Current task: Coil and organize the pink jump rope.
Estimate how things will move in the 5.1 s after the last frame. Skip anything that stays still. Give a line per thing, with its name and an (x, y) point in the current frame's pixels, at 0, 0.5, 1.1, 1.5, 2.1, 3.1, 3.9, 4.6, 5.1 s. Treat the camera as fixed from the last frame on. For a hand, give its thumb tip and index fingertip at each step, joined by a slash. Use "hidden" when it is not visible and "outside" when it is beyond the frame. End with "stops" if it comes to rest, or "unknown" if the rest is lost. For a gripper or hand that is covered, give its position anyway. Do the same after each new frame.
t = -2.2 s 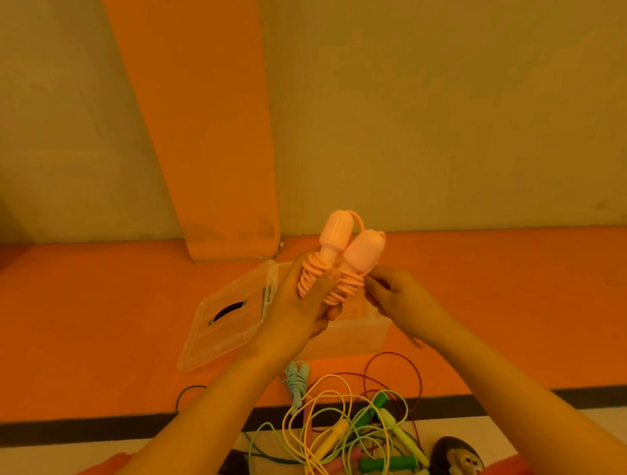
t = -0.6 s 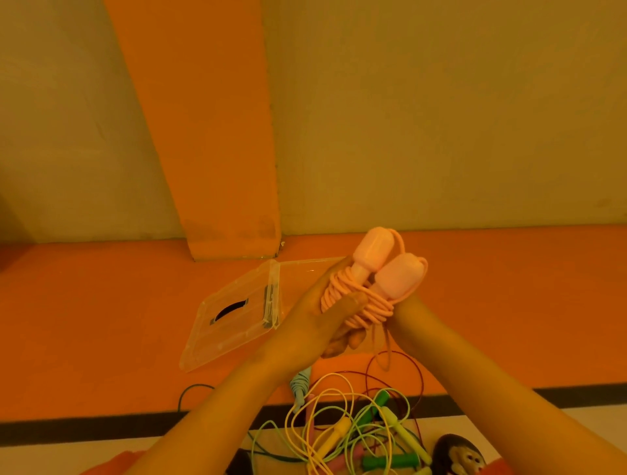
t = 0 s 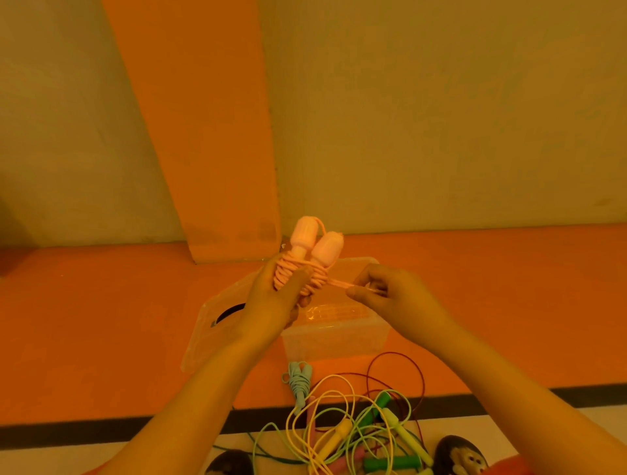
pink jump rope: (304, 266) (336, 311) (335, 315) (343, 315) (315, 288) (330, 307) (334, 306) (324, 285) (324, 274)
left hand: (307, 266)/(306, 259) (354, 335)/(349, 309) (346, 352)/(329, 271) (357, 340)/(351, 268) (334, 302)/(325, 293) (351, 316)/(347, 321) (362, 309)/(358, 323) (347, 281)/(336, 283) (344, 278)/(317, 265)
right hand: (344, 290)/(353, 295) (345, 305)/(343, 304) (342, 307)/(342, 303) (345, 293)/(348, 293) (364, 274)/(368, 266) (397, 222)/(384, 233) (356, 256)/(362, 247) (346, 259)/(344, 257) (340, 256)/(335, 251)

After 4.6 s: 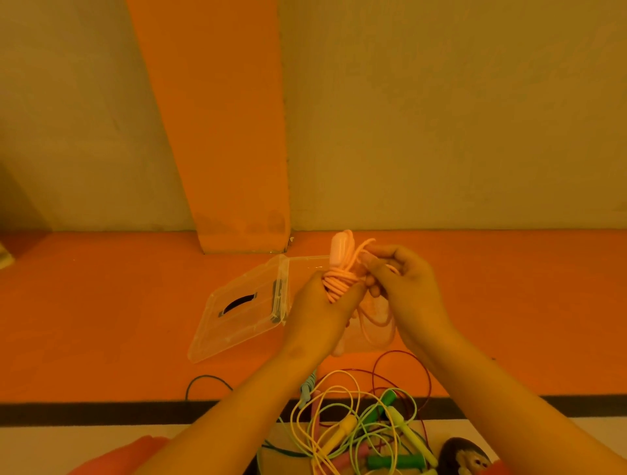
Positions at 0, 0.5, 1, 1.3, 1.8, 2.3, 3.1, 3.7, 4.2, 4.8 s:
pink jump rope: (340, 280) (340, 269) (343, 268) (338, 266) (342, 271) (342, 280) (350, 264) stops
left hand: (363, 277)/(351, 279) (360, 273)/(331, 260) (354, 273)/(323, 251) (349, 273)/(317, 255) (366, 279)/(342, 267) (350, 291)/(324, 270) (359, 272)/(328, 242) (370, 276)/(340, 258) (369, 277)/(339, 252) (370, 277)/(346, 257)
right hand: (363, 254)/(362, 252) (357, 251)/(352, 246) (360, 250)/(371, 242) (359, 257)/(377, 243) (359, 258)/(382, 248) (351, 263)/(368, 253) (371, 256)/(393, 248) (370, 262)/(397, 246) (370, 253)/(380, 243) (378, 255)/(389, 244)

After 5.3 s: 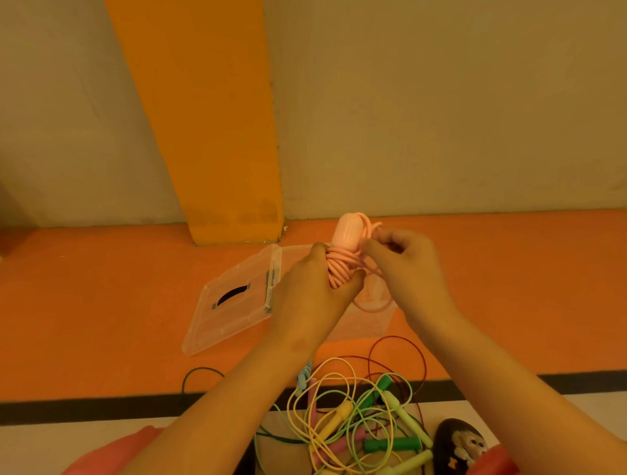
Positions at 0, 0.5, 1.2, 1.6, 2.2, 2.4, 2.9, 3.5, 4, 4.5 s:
pink jump rope: (344, 260) (341, 257) (341, 270) (336, 268) (330, 263) (323, 270) (332, 278) (349, 313) (351, 315) (346, 317)
left hand: (367, 267)/(341, 247) (363, 265)/(339, 245) (356, 280)/(325, 261) (351, 276)/(319, 254) (339, 278)/(309, 255) (335, 287)/(305, 271) (352, 294)/(335, 286) (374, 329)/(370, 324) (374, 330)/(368, 332) (367, 337)/(355, 330)
right hand: (362, 239)/(360, 251) (353, 237)/(342, 239) (364, 241)/(383, 263) (358, 242)/(372, 258) (355, 245)/(365, 258) (364, 230)/(372, 244) (361, 243)/(363, 235) (349, 241)/(344, 262) (350, 248)/(343, 245) (341, 277)/(343, 277)

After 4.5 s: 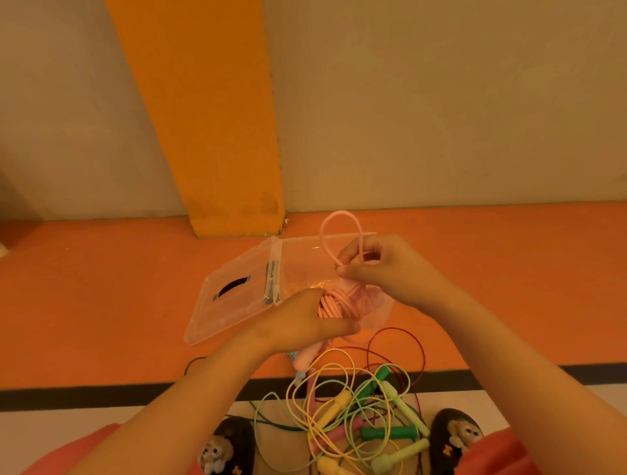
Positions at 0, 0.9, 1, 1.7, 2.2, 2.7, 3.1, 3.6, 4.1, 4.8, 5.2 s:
pink jump rope: (339, 307) (347, 288) (346, 289) (349, 293) (341, 300) (353, 304) (341, 282) (347, 289) (348, 286) (338, 303) (340, 308)
left hand: (360, 326)/(349, 319) (363, 304)/(360, 306) (364, 305)/(362, 307) (365, 308)/(364, 307) (364, 315)/(355, 307) (368, 322)/(371, 314) (361, 292)/(359, 297) (368, 297)/(373, 288) (341, 291)/(350, 287) (344, 318)/(344, 290) (357, 338)/(341, 307)
right hand: (335, 266)/(336, 266) (349, 244)/(344, 247) (348, 239)/(339, 246) (352, 252)/(346, 264) (338, 277)/(331, 277) (348, 248)/(382, 197) (364, 236)/(357, 217) (363, 245)/(347, 254) (379, 314)/(339, 255) (363, 358)/(329, 268) (362, 366)/(333, 270)

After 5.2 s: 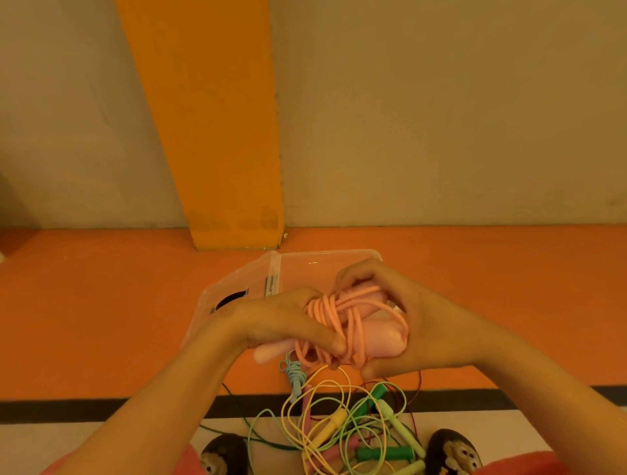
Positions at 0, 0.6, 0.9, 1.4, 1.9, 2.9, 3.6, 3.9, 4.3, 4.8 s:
pink jump rope: (341, 323) (344, 294) (338, 271) (331, 262) (344, 267) (344, 264) (346, 281) (344, 282) (339, 280) (335, 268)
left hand: (358, 353)/(341, 323) (367, 331)/(375, 299) (372, 291)/(366, 274) (360, 274)/(347, 267) (370, 278)/(351, 260) (351, 264)/(360, 258) (354, 286)/(366, 283) (361, 284)/(368, 287) (352, 279)/(361, 282) (362, 278)/(341, 256)
right hand: (362, 379)/(336, 287) (356, 349)/(346, 255) (350, 307)/(350, 252) (360, 281)/(376, 225) (344, 257)/(353, 235) (359, 253)/(369, 206) (333, 280)/(340, 223) (322, 295)/(333, 220) (342, 264)/(346, 211) (358, 249)/(350, 224)

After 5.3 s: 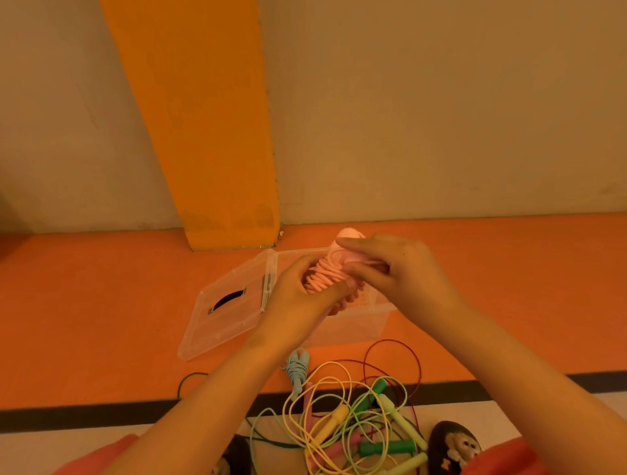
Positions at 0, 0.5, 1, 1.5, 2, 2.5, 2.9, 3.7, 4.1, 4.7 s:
pink jump rope: (331, 271) (345, 283) (344, 289) (339, 279) (333, 270) (329, 266) (324, 263) (337, 259) stops
left hand: (354, 282)/(347, 256) (337, 281)/(341, 265) (337, 283)/(340, 277) (336, 278)/(337, 270) (332, 268)/(336, 259) (332, 272)/(339, 257) (330, 273)/(328, 253) (340, 269)/(345, 261) (340, 264)/(337, 260) (345, 270)/(339, 259)
right hand: (346, 265)/(336, 236) (355, 264)/(348, 260) (349, 267)/(335, 253) (347, 275)/(338, 270) (335, 273)/(333, 253) (336, 276)/(336, 258) (331, 283)/(336, 263) (340, 266)/(340, 263) (340, 263)/(336, 261) (352, 249)/(345, 253)

